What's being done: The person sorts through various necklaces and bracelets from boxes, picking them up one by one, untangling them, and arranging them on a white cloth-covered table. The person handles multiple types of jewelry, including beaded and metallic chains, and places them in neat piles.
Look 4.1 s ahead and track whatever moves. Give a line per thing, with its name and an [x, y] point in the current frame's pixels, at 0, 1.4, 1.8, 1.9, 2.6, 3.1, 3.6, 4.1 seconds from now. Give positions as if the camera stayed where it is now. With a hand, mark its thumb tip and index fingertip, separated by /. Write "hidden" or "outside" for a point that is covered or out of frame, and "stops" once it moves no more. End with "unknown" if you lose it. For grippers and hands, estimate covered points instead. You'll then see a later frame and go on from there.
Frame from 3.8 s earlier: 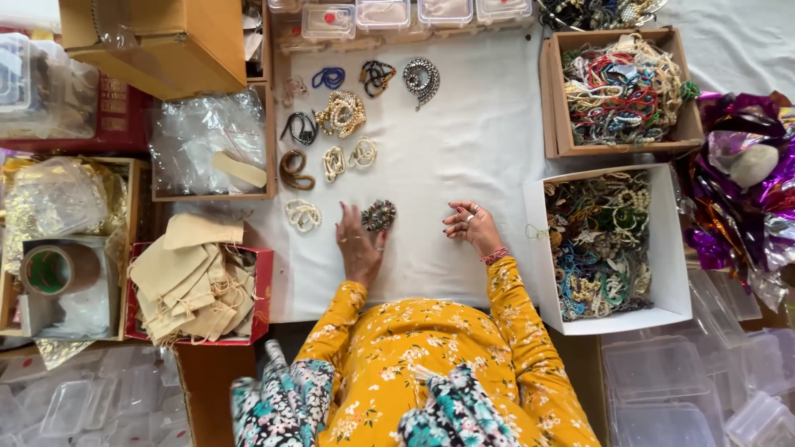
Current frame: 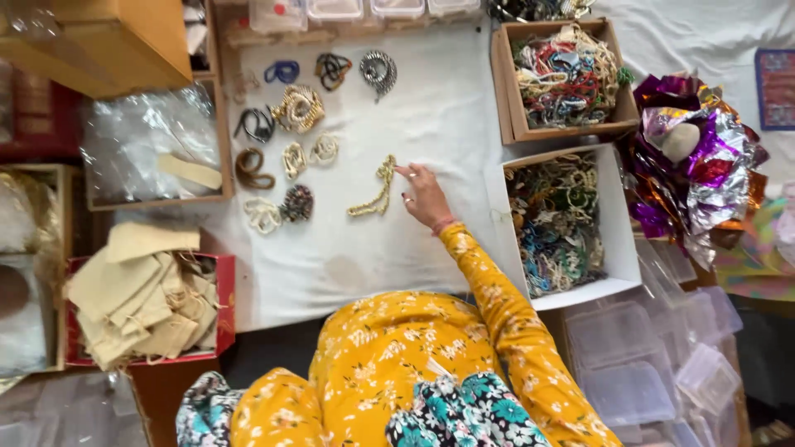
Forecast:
pale gold beaded necklace: [379, 195] [373, 204] [373, 204] [373, 204] [373, 204] [381, 207] [380, 210] [371, 210]
right hand: [404, 192]/[398, 165] [390, 198]/[383, 171] [391, 200]/[383, 175] [391, 200]/[383, 175] [391, 200]/[383, 175] [388, 206]/[400, 201] [410, 186]/[412, 183] [420, 185]/[421, 180]

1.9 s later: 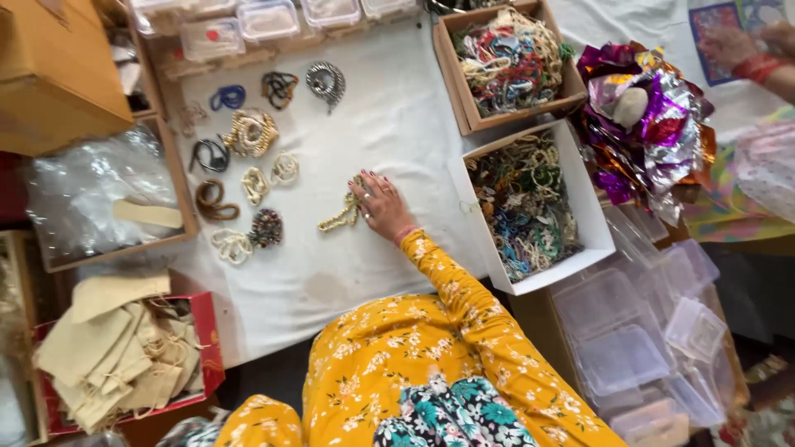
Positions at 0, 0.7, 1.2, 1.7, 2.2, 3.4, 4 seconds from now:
pale gold beaded necklace: [345, 214] [345, 214] [353, 215] [352, 217] [344, 220] [339, 217] [324, 224]
right hand: [362, 207]/[350, 183] [362, 206]/[350, 183] [360, 212]/[372, 207] [379, 190]/[381, 186] [390, 188]/[390, 183] [365, 191]/[372, 188] [358, 193]/[366, 189]

